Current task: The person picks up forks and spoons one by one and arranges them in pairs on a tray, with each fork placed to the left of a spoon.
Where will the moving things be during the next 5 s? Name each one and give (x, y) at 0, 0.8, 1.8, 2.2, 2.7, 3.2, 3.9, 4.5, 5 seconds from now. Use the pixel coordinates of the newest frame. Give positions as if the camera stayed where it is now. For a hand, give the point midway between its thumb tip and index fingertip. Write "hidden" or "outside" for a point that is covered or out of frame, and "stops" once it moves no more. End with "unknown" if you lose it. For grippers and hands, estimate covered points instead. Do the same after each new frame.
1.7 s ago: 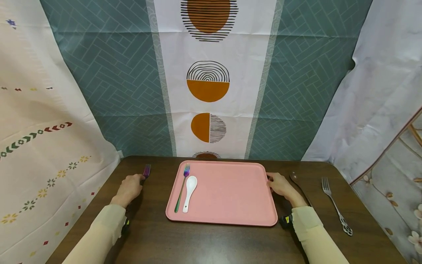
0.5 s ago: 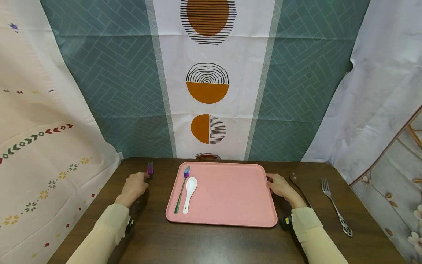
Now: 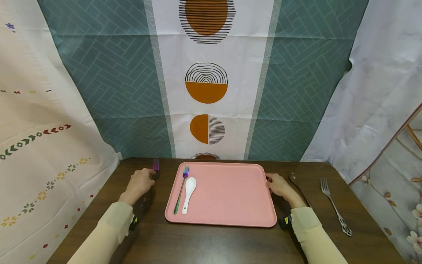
purple fork with ornate handle: (150, 183) (164, 180) (178, 179) (187, 180) (195, 184) (202, 187) (204, 189) stops
left hand: (151, 178) (165, 173) (180, 173) (188, 174) (197, 177) (203, 180) (204, 188) stops

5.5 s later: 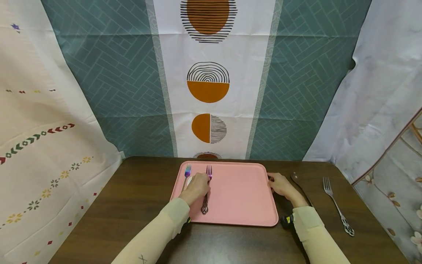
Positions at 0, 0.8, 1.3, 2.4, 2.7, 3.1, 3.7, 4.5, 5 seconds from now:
left hand: (204, 187) (205, 187) (206, 181) (188, 171) (180, 169) (176, 172) (175, 176) stops

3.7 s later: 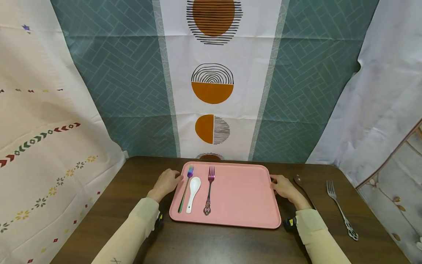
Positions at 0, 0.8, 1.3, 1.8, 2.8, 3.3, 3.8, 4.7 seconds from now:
right hand: (268, 180) (269, 180) (268, 181) (269, 179) (290, 187) (294, 196) (295, 202) (295, 207)

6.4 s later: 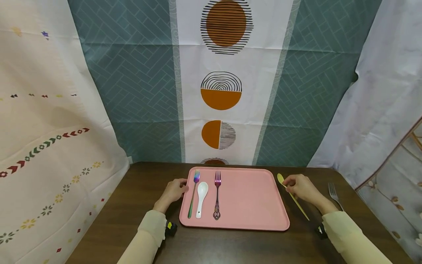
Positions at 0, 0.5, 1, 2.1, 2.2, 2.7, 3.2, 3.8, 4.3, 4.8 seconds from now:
yellow long-handled spoon: (291, 195) (280, 192) (268, 192) (247, 193) (245, 193) (239, 194) (234, 195) (229, 196) stops
right hand: (284, 188) (271, 184) (260, 184) (239, 187) (238, 187) (233, 189) (230, 189) (227, 190) stops

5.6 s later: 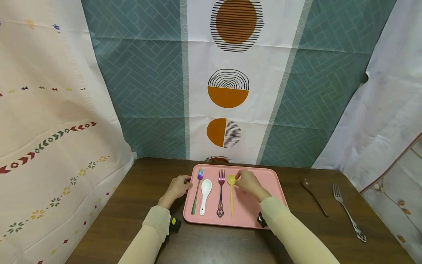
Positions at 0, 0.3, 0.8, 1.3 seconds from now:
right hand: (234, 181) (240, 179) (257, 177) (272, 179)

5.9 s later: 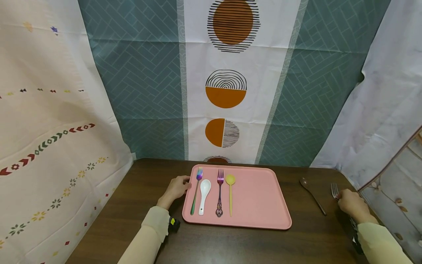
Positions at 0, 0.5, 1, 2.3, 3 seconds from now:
silver fork with ornate handle: (345, 210) (343, 207) (341, 205) (309, 193) (294, 194)

